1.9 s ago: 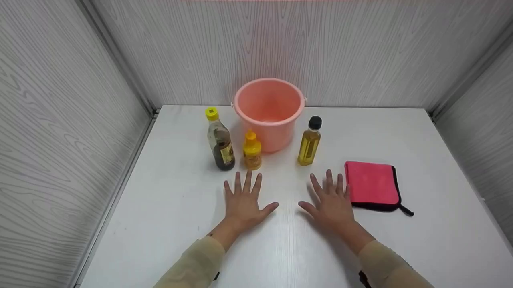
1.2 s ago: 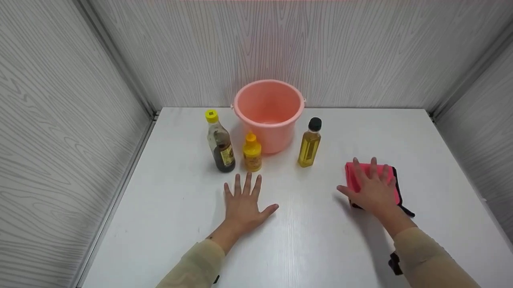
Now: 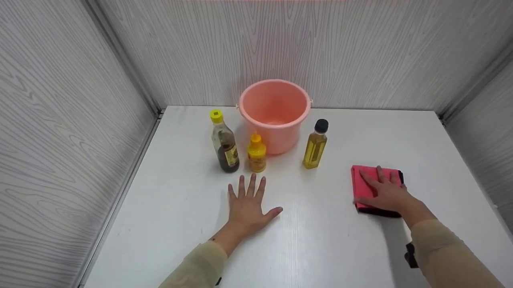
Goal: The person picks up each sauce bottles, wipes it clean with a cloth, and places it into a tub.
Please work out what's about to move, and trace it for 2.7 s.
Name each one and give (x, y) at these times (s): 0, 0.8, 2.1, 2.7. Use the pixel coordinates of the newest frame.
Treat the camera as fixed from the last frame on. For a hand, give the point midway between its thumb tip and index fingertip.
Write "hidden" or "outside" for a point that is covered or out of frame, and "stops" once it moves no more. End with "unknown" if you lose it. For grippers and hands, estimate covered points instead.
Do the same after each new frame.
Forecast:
pink cloth with black trim: (378, 190) (375, 190) (359, 195) (339, 190)
right hand: (355, 182) (354, 185) (351, 192) (335, 189)

